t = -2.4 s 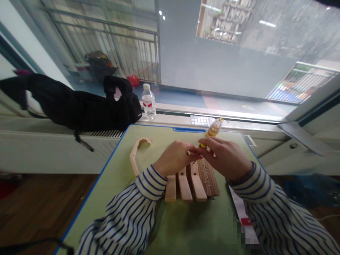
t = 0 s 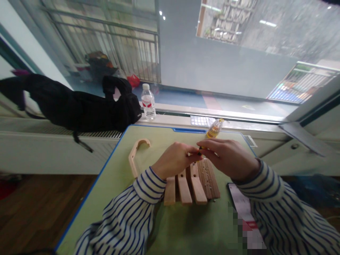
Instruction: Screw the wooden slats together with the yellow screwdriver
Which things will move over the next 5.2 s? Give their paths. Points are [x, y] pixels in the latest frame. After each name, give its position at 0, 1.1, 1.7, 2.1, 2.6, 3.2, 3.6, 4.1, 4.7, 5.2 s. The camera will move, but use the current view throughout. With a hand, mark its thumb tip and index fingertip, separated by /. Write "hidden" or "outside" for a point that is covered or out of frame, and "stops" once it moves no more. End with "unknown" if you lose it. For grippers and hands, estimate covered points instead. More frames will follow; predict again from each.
right hand: [203, 151]/[197, 147] [201, 151]/[199, 146] [202, 151]/[195, 147] [200, 151]/[198, 147] [199, 150]/[198, 145] [201, 152]/[198, 139] [204, 150]/[195, 147] [200, 150]/[198, 146] [199, 150]/[198, 146] [204, 152]/[195, 144]

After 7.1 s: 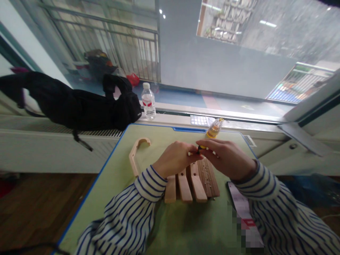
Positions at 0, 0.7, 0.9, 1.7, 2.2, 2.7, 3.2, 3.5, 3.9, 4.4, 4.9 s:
right hand: [204, 152]/[196, 145] [201, 151]/[198, 144] [204, 157]/[202, 141] [237, 176]/[236, 180] [241, 169]/[240, 171] [222, 156]/[216, 142] [208, 151]/[199, 144] [205, 152]/[199, 148] [205, 152]/[201, 147] [202, 150]/[201, 145] [204, 153]/[199, 143]

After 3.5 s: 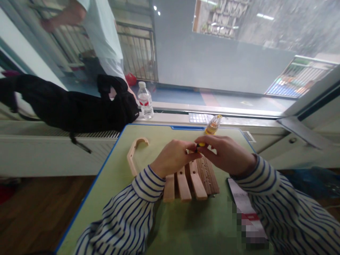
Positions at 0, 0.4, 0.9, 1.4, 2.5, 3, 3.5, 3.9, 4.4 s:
left hand: [203, 156]/[200, 154] [202, 155]/[202, 155] [198, 154]/[201, 155] [201, 151]/[202, 152] [197, 148]/[197, 151] [197, 149]/[195, 151] [198, 150]/[197, 150] [199, 150]/[196, 154] [198, 147]/[196, 155]
right hand: [202, 150]/[196, 146] [201, 149]/[198, 145] [198, 148]/[198, 142] [200, 150]/[196, 141] [197, 142]/[195, 141] [195, 143]/[193, 141] [201, 143]/[195, 143] [201, 147]/[194, 143] [199, 148]/[199, 144]

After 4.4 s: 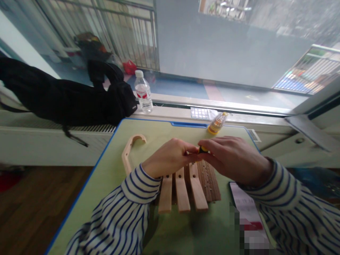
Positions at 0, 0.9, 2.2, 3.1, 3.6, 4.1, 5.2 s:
right hand: [202, 158]/[203, 151] [207, 157]/[198, 143] [201, 157]/[199, 149] [201, 157]/[195, 149] [199, 157]/[197, 148] [199, 156]/[197, 148] [200, 159]/[194, 143]

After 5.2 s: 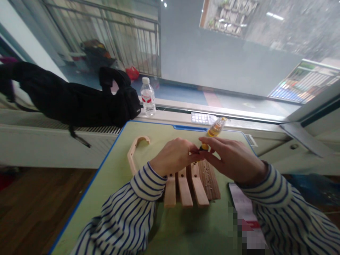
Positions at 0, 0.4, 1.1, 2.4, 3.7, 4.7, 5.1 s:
right hand: [204, 154]/[199, 142] [204, 152]/[200, 147] [203, 152]/[201, 145] [202, 153]/[196, 148] [200, 152]/[200, 149] [205, 152]/[199, 146] [203, 153]/[200, 145]

